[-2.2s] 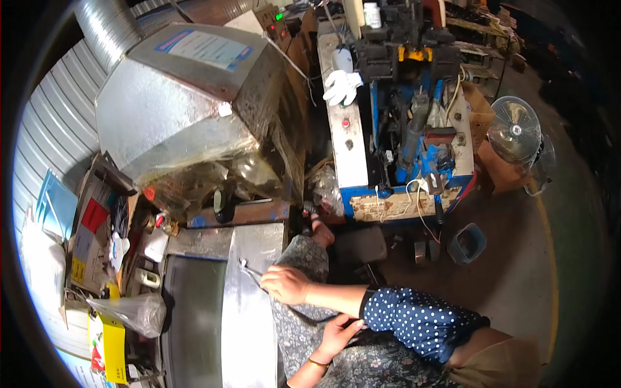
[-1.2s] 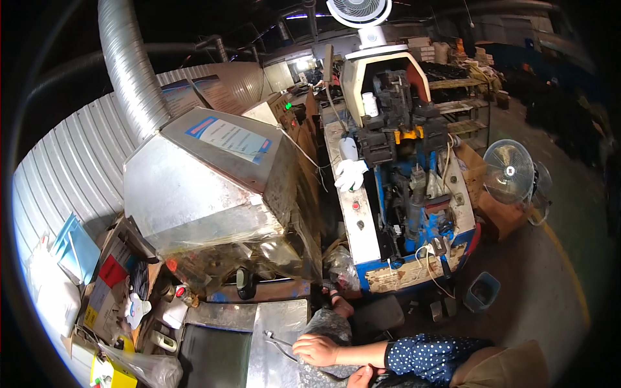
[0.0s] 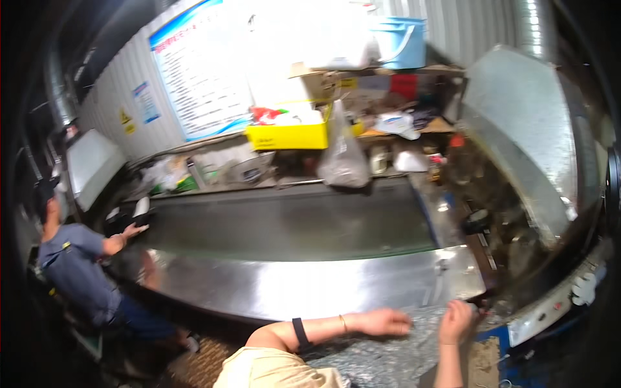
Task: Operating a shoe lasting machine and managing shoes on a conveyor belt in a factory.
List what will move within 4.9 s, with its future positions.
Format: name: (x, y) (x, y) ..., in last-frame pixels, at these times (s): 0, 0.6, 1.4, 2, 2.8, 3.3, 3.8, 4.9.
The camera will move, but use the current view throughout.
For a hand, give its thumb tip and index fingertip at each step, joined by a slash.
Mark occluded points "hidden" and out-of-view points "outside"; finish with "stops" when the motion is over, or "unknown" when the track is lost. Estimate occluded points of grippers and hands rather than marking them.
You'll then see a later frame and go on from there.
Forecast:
left hand: (403, 332)/(405, 325) (325, 299)/(311, 282) (408, 297)/(411, 280) (405, 292)/(407, 275) (404, 289)/(406, 275) (405, 290)/(407, 276) (404, 290)/(405, 276) (462, 288)/(461, 272)
right hand: (451, 312)/(450, 307) (440, 320)/(440, 313) (429, 318)/(432, 311) (428, 317)/(431, 310) (433, 324)/(437, 316) (431, 322)/(435, 314) (440, 343)/(444, 333) (510, 335)/(517, 326)

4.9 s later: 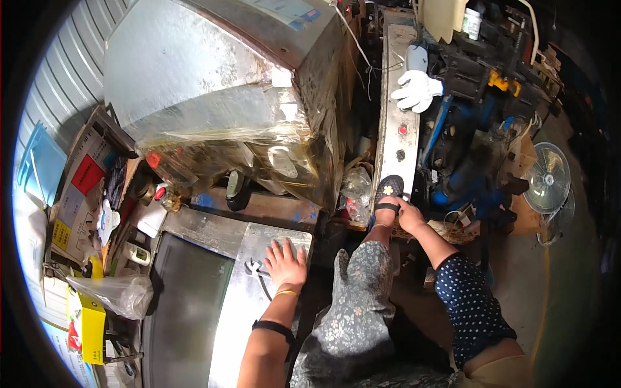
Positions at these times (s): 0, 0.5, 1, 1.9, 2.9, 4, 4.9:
right hand: (403, 210)/(398, 197) (400, 206)/(398, 195) (398, 206)/(399, 194) (391, 200)/(394, 191) (393, 196)/(394, 192) (389, 213)/(394, 200) (389, 213)/(394, 198)

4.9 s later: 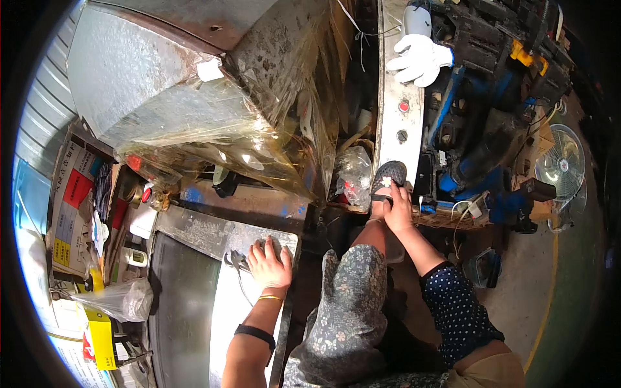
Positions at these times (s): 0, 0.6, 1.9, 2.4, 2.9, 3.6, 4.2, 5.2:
black shoe on a last with white insole: hidden hidden hidden hidden outside outside outside (330, 387)
right hand: (388, 201)/(393, 184) (400, 240)/(401, 230) (365, 361)/(365, 349) (363, 361)/(363, 349) (372, 350)/(372, 332) (367, 318)/(366, 310) (357, 344)/(345, 334) (289, 386)/(290, 356)

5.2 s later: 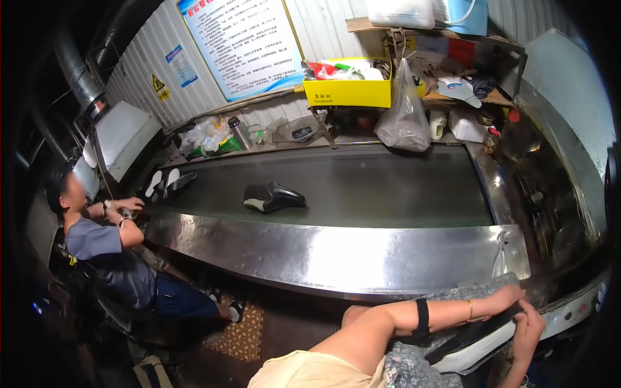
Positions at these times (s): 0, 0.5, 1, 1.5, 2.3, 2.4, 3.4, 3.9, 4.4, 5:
black shoe on a last with white insole: (475, 344) (481, 339) (487, 333) (490, 330) (492, 320) (492, 319) (487, 334) (492, 332) (504, 372) (537, 285)
left hand: (523, 293)/(518, 303) (510, 317)/(522, 295) (508, 311)/(518, 290) (504, 308)/(510, 291) (491, 302)/(485, 292) (491, 302)/(487, 293) (507, 310)/(512, 303) (502, 325)/(513, 302) (486, 376)/(513, 362) (462, 273)/(467, 260)
right hand: (520, 313)/(522, 305) (494, 344)/(501, 335) (518, 339)/(498, 324) (488, 332)/(495, 328) (481, 331)/(501, 323) (479, 330)/(501, 322) (514, 308)/(510, 295) (512, 317)/(514, 303) (510, 364)/(497, 353) (547, 323)/(541, 303)

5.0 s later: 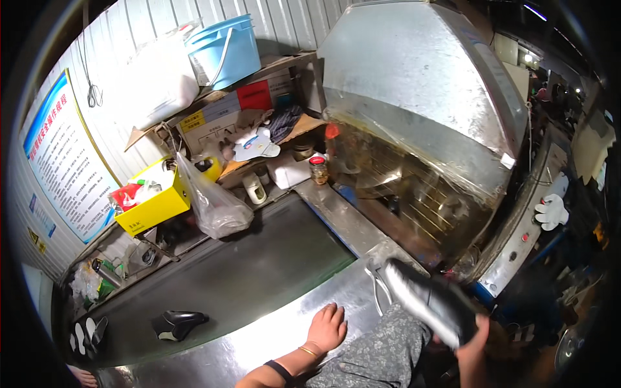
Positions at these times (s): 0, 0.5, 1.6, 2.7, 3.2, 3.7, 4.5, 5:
black shoe on a last with white insole: (429, 303) (410, 221) stops
black shoe on a last with white insole: (179, 324) (179, 324) (225, 327) (407, 358) (392, 367) (396, 368) (382, 358) (389, 365)
left hand: (344, 324)/(341, 310) (332, 331)/(329, 316) (235, 349)/(241, 338) (403, 318)/(411, 313) (397, 342)/(397, 322) (406, 342)/(402, 323) (361, 368)/(359, 363) (405, 332)/(412, 328)
right hand: (476, 315)/(454, 300) (393, 310)/(388, 303) (395, 336)/(388, 330) (416, 343)/(412, 327) (418, 353)/(413, 352) (406, 366)/(415, 351) (385, 377)/(409, 356) (424, 357)/(419, 342)

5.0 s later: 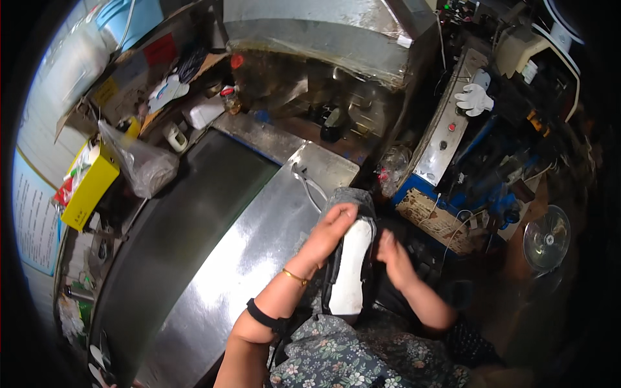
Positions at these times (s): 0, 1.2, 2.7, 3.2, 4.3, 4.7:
black shoe on a last with white insole: (350, 264) (410, 287) (302, 117) stops
left hand: (348, 212)/(355, 210) (410, 315)/(427, 271) (316, 202)/(305, 191) (320, 203)/(306, 190) unknown
right hand: (379, 240)/(370, 229) (429, 245)/(405, 233) (376, 202)/(375, 200) unknown

